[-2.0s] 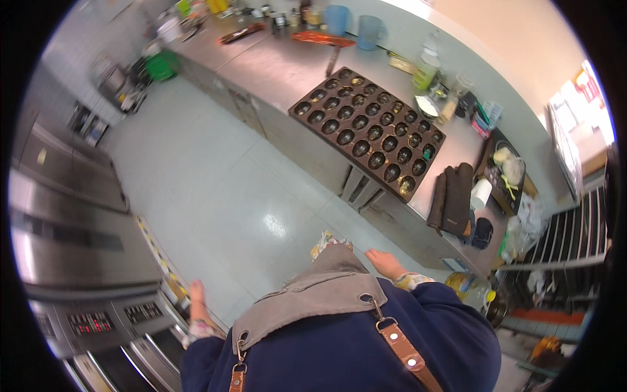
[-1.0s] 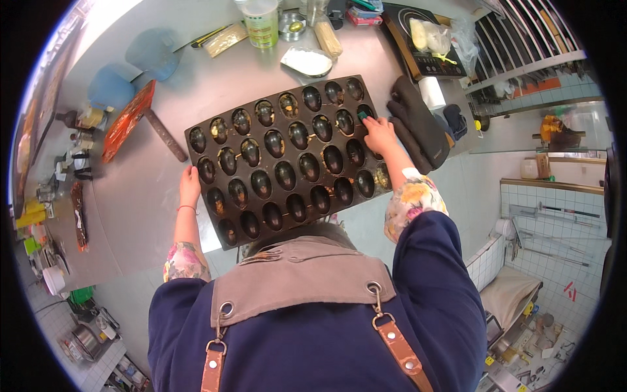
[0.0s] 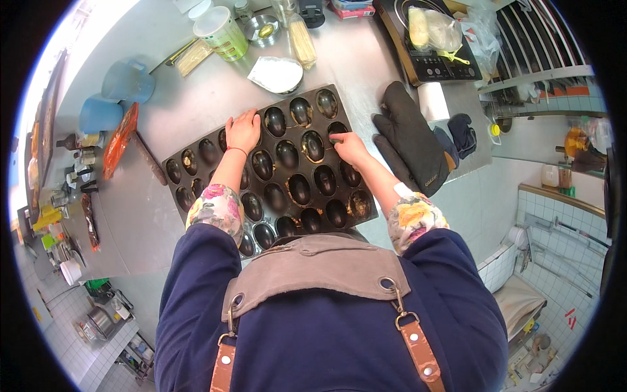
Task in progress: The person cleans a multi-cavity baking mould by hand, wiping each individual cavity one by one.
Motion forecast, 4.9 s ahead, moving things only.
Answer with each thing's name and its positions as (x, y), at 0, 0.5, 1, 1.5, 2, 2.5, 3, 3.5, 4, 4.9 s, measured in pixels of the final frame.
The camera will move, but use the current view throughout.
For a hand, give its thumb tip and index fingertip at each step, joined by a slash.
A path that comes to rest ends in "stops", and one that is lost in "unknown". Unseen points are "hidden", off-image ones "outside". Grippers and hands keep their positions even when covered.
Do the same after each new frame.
dark multi-cavity baking mould: (267, 178) (274, 179) (278, 178) (276, 179) (280, 179) (277, 182) (284, 181) (284, 184) (280, 179) (278, 180)
small green scraper: (334, 140) (340, 126) (339, 141) (340, 102) (332, 110) (330, 113) (334, 108) (330, 107) (333, 110) (328, 111)
right hand: (337, 144)/(331, 135) (355, 134)/(350, 127) (335, 147)/(336, 134) (340, 111)/(341, 98) (332, 113)/(324, 108) (341, 117)/(337, 118) (346, 115)/(342, 111) (326, 100)/(326, 96) (346, 117)/(344, 113) (330, 118)/(323, 109)

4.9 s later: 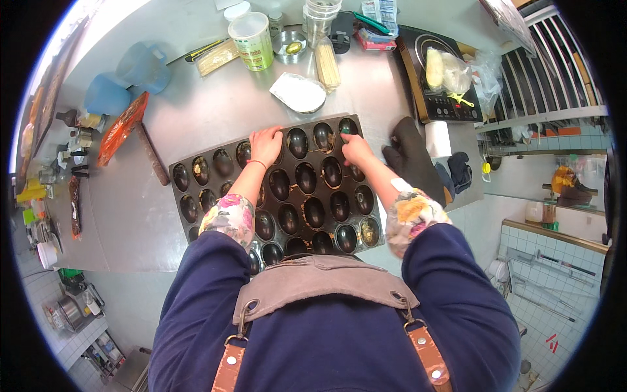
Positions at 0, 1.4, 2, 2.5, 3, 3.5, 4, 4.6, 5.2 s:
small green scraper: (345, 137) (331, 144) (328, 148) (332, 147) (310, 146) (302, 143) (299, 140) (277, 142) (281, 152)
left hand: (278, 133)/(280, 130) (283, 130)/(289, 129) (285, 131)/(290, 131) (288, 132)/(293, 130) (288, 132)/(293, 129) (287, 134)/(294, 133) (283, 132)/(290, 132) (229, 138)/(232, 139) (231, 136)/(238, 139)
right hand: (347, 145)/(340, 134) (346, 152)/(338, 142) (338, 164)/(329, 151) (343, 162)/(332, 152) (317, 152)/(318, 149) (299, 148)/(302, 140) (293, 147)/(299, 137) (290, 158)/(293, 153) (282, 156)/(284, 149)

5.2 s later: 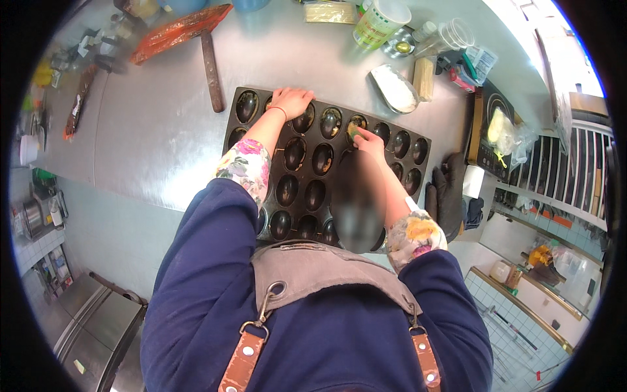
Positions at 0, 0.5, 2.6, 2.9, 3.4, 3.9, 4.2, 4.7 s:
dark multi-cavity baking mould: (330, 175) (325, 173) (337, 142) (328, 146) (324, 158) (324, 159) (321, 160) (328, 159)
small green scraper: (353, 130) (371, 219) (302, 115) (282, 130) (286, 149) (294, 138) (289, 142) (281, 149)
left hand: (311, 93)/(310, 98) (293, 99)/(293, 98) (237, 108)/(237, 106) (228, 134)/(229, 132) (233, 155)/(233, 141) (242, 152)/(242, 134) stops
right hand: (355, 136)/(355, 129) (371, 226)/(371, 222) (302, 127)/(307, 124) (287, 140)/(288, 135) (291, 150)/(297, 146) (295, 142)/(299, 137) (283, 140)/(280, 137) (286, 148)/(291, 145)

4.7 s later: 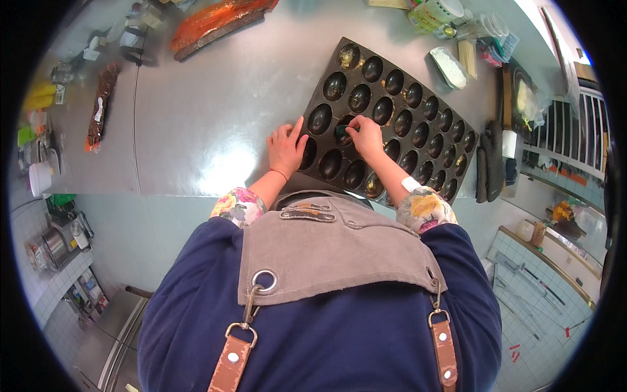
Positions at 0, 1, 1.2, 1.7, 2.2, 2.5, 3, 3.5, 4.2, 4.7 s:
small green scraper: (343, 130) (346, 128) (344, 133) (344, 138) (344, 143) (343, 142) (343, 140) (321, 175) (344, 185) (352, 167)
right hand: (348, 129)/(353, 126) (337, 124)/(334, 126) (335, 133)/(334, 130) (353, 138)/(356, 137) (348, 149)/(342, 140) (366, 137)/(359, 132) (350, 152)/(345, 143) (323, 183)/(319, 174) (349, 190)/(345, 181) (356, 161)/(359, 154)

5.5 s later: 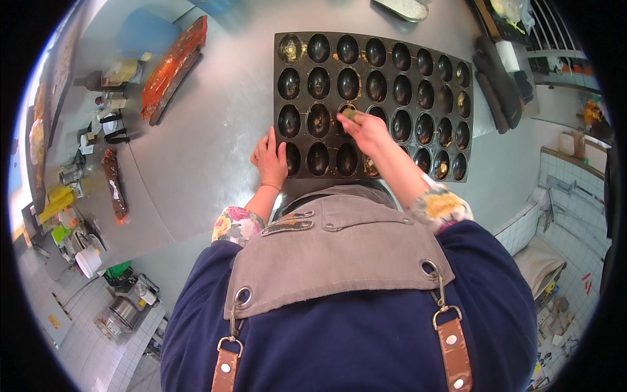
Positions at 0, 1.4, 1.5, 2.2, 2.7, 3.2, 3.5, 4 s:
small green scraper: (349, 115) (359, 121) (358, 123) (368, 131) (377, 127) (371, 133) (370, 133) (376, 146)
left hand: (283, 145)/(272, 129) (282, 145)/(271, 129) (282, 144)/(271, 128) (283, 144)/(271, 128) (284, 145)/(273, 129) (281, 146)/(270, 130) (281, 147)/(270, 131) (309, 154)/(292, 129)
right hand: (357, 115)/(350, 109) (381, 138)/(365, 120) (383, 141)/(368, 122) (372, 137)/(368, 132) (389, 139)/(383, 129) (387, 145)/(377, 133) (381, 147)/(376, 138) (383, 155)/(378, 145)

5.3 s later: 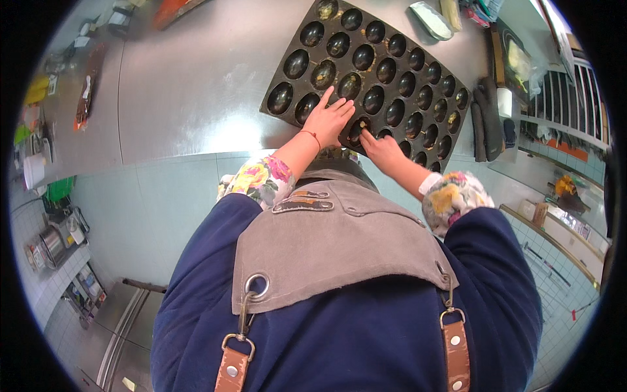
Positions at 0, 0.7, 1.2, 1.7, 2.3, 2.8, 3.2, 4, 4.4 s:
small green scraper: (363, 128) (358, 122) (357, 123) (376, 131) (376, 146) (377, 147) (374, 146) (368, 145) (374, 133)
left hand: (335, 143)/(352, 108) (336, 141)/(352, 108) (337, 141)/(351, 106) (355, 154)/(375, 115) stops
right hand: (372, 150)/(363, 136) (356, 126)/(355, 117) (358, 129)/(359, 119) (377, 136)/(376, 128) (377, 160)/(375, 154) (383, 157)/(383, 153) (384, 157)/(385, 155) (363, 152)/(363, 140) (365, 135)/(361, 134)

